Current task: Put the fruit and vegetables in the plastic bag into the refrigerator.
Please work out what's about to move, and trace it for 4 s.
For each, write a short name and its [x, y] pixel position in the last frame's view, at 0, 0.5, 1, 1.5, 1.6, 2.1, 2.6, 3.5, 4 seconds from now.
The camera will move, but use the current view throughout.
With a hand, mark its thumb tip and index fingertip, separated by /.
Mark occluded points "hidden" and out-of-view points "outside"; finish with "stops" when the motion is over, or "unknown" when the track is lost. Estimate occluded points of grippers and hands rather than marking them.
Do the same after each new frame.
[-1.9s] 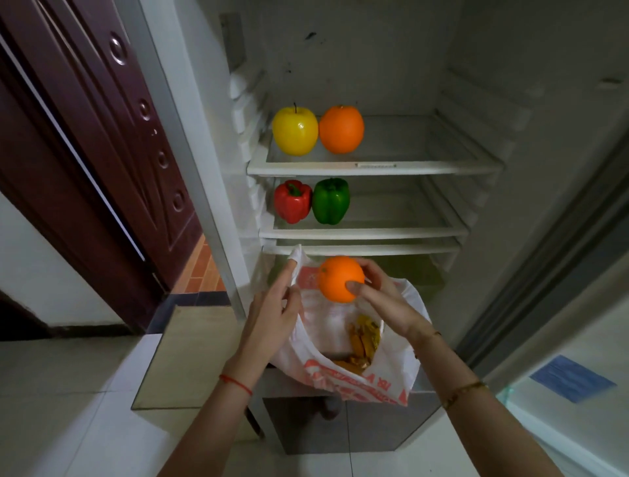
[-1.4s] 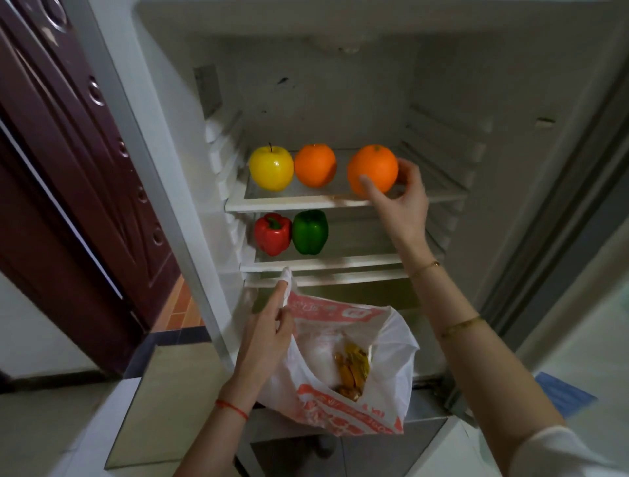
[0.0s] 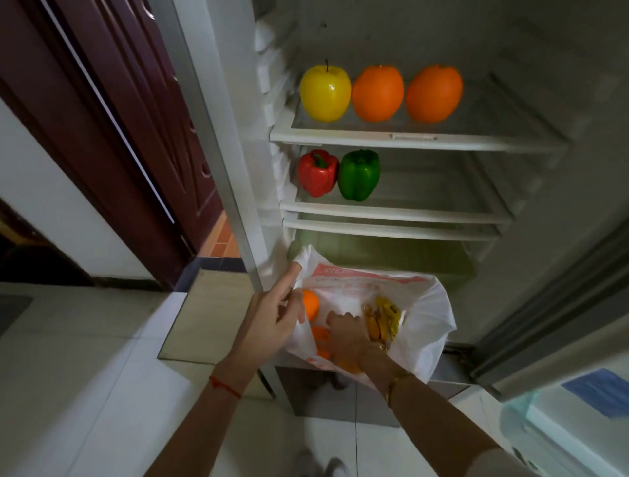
orange: [321, 339] [323, 325] [395, 233] [547, 53] [532, 62] [495, 70] stops
orange: [309, 304] [308, 301] hidden hidden hidden hidden [308, 305] [319, 288] [410, 211]
small yellow lemon: [348, 364] [348, 360] hidden hidden hidden hidden [357, 350] [348, 346] hidden
left hand: [297, 288]/[301, 257] [300, 281]/[305, 248] [326, 253]/[332, 217] [327, 240]/[331, 202] [325, 239]/[329, 199] [312, 246]/[310, 209] [288, 264]/[287, 226] [293, 265]/[300, 236] [344, 242]/[353, 207]
right hand: [318, 341]/[328, 319] [315, 338]/[329, 310] [378, 254]/[401, 218] [487, 96]/[543, 73] [480, 103]/[520, 83] [492, 107]/[534, 92] [314, 290]/[316, 284] [317, 295]/[324, 276] [408, 220]/[428, 196]

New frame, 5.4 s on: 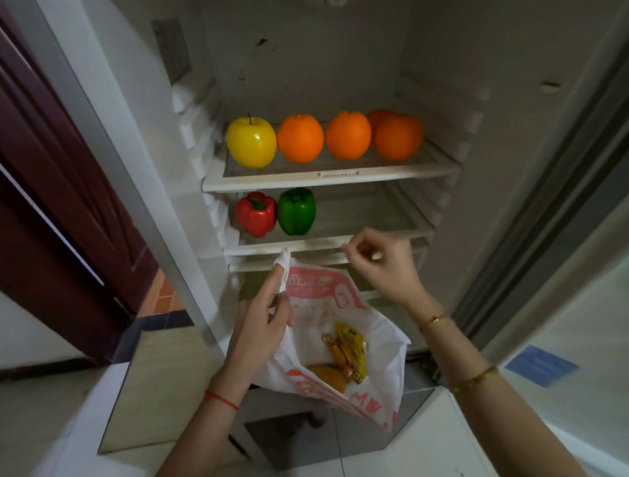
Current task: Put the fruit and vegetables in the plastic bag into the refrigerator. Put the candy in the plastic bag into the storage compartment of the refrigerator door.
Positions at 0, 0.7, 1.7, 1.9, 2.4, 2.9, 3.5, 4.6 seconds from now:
white plastic bag with red print: [329, 339] [332, 353] [338, 349] [337, 344] [334, 348] [336, 349] [336, 345] [351, 359]
small yellow lemon: [327, 377] [318, 386] [342, 200] [333, 200] [332, 210] stops
gold-wrapped candies: [339, 352] [333, 349] [339, 354] [336, 352] [335, 355] [336, 359] [333, 343] [490, 370]
yellow-wrapped candies: [354, 348] [346, 347] [353, 348] [352, 347] [351, 349] [358, 378] [332, 330] [363, 359]
gold and blue wrapped candies: hidden hidden [340, 383] [340, 379] [338, 380] [339, 386] [324, 376] [355, 387]
left hand: [285, 293]/[285, 251] [280, 325]/[278, 286] [286, 296]/[283, 260] [280, 295]/[280, 252] [280, 297]/[275, 257] [287, 308]/[286, 269] [285, 313]/[282, 273] [356, 306]/[359, 267]
right hand: [348, 244]/[352, 253] [308, 385]/[319, 368] [329, 209]/[354, 196] [322, 212]/[347, 197] [337, 206]/[354, 201] [329, 335]/[339, 341] [324, 338]/[339, 347] [492, 364]/[490, 375]

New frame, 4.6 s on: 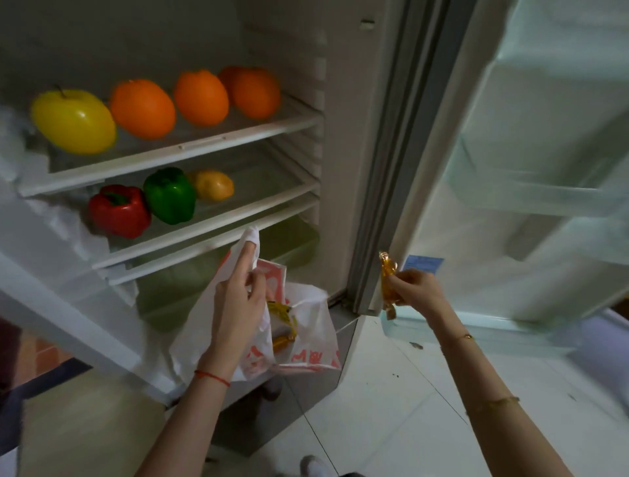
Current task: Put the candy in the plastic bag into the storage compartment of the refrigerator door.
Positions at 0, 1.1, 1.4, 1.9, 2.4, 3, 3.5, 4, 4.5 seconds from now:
white plastic bag with red print: [270, 320] [263, 326] [266, 327] [257, 318] [253, 310] [253, 302] [250, 298] [245, 292] [251, 303]
gold-wrapped candies: [388, 283] [396, 309] stops
yellow-wrapped candies: [282, 315] [281, 314] [278, 313] [261, 308] [261, 305] [253, 304] [244, 310] [237, 315] [249, 299]
gold and blue wrapped candies: [281, 342] [280, 346] [277, 346] [264, 343] [254, 333] [255, 328] [255, 325] [253, 330] [250, 336]
left hand: [262, 270]/[254, 232] [233, 284]/[224, 242] [228, 285]/[214, 245] [219, 292]/[209, 251] [213, 288]/[200, 247] [203, 282]/[186, 242] [190, 278]/[173, 242] [187, 278]/[170, 238] [205, 283]/[193, 242]
right hand: [387, 278]/[388, 287] [397, 300]/[407, 300] [339, 280]/[348, 292] [286, 299]/[276, 275] [273, 308]/[261, 291] [269, 304]/[258, 296] [256, 297]/[255, 293] [238, 325]/[246, 297] [248, 314]/[259, 298]

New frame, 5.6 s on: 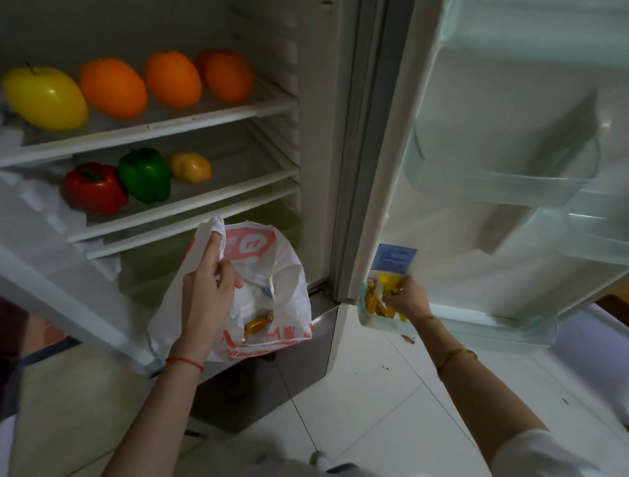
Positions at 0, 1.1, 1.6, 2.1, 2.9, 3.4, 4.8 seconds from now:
white plastic bag with red print: [246, 290] [228, 297] [207, 290] [214, 278] [228, 287] [229, 287] [270, 290]
yellow-wrapped candies: [392, 290] [388, 305] stops
gold and blue wrapped candies: [258, 324] [235, 325] [207, 313] [212, 297] [251, 324] [251, 329] [389, 299]
left hand: [227, 261]/[217, 222] [205, 274]/[195, 236] [187, 268]/[181, 233] [193, 259]/[184, 222] [193, 270]/[183, 235] [194, 271]/[185, 237] [262, 252]/[257, 217]
right hand: [384, 296]/[397, 287] [270, 283]/[275, 292] [265, 285]/[265, 283] [268, 280]/[267, 275] [252, 332]/[247, 312] [252, 330]/[248, 312] [385, 298]/[397, 310]

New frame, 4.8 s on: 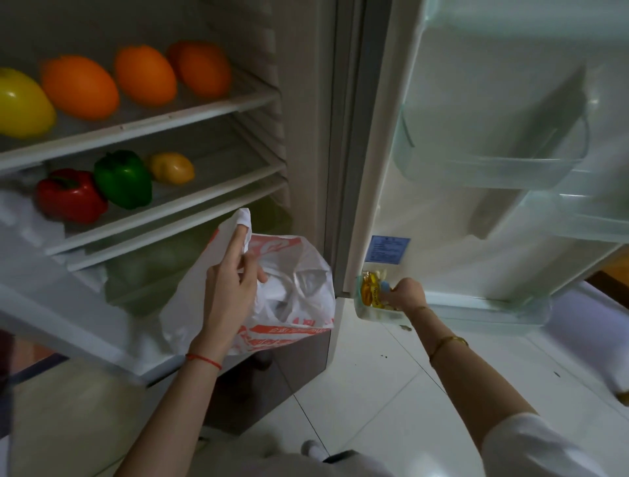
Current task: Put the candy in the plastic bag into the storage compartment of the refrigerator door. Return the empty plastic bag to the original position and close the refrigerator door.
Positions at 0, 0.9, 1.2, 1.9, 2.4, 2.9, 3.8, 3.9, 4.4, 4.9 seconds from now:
white plastic bag with red print: [263, 290] [263, 291] [262, 292] [170, 336] [95, 470] [79, 471] [111, 371] [120, 366] [126, 369] [97, 384]
left hand: [253, 252]/[245, 216] [225, 266]/[210, 224] [198, 276]/[179, 235] outside outside outside [17, 421]/[15, 420] [37, 415]/[36, 413] outside/[9, 404] outside
right hand: [381, 289]/[393, 299] [307, 296]/[305, 274] [303, 293]/[300, 285] [151, 311]/[172, 310] outside outside [41, 349]/[43, 321] [47, 347]/[52, 322] [8, 344]/[20, 322] outside/[16, 377]

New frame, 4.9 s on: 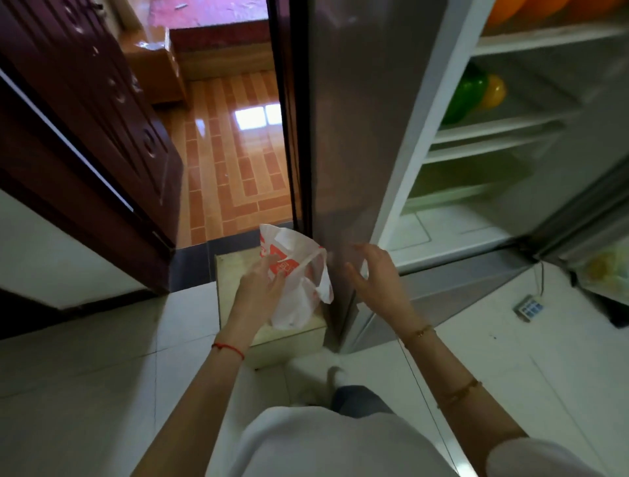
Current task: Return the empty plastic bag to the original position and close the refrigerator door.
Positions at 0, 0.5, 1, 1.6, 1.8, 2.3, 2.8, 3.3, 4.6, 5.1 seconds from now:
refrigerator door: [599, 256] [599, 256] [599, 256] [599, 256] [599, 256] [599, 256] outside outside outside [604, 139]
left hand: [282, 269]/[284, 258] [397, 314]/[401, 293] outside outside outside outside outside outside outside outside
right hand: [346, 263]/[351, 246] [516, 362]/[525, 335] outside outside outside outside outside outside outside outside

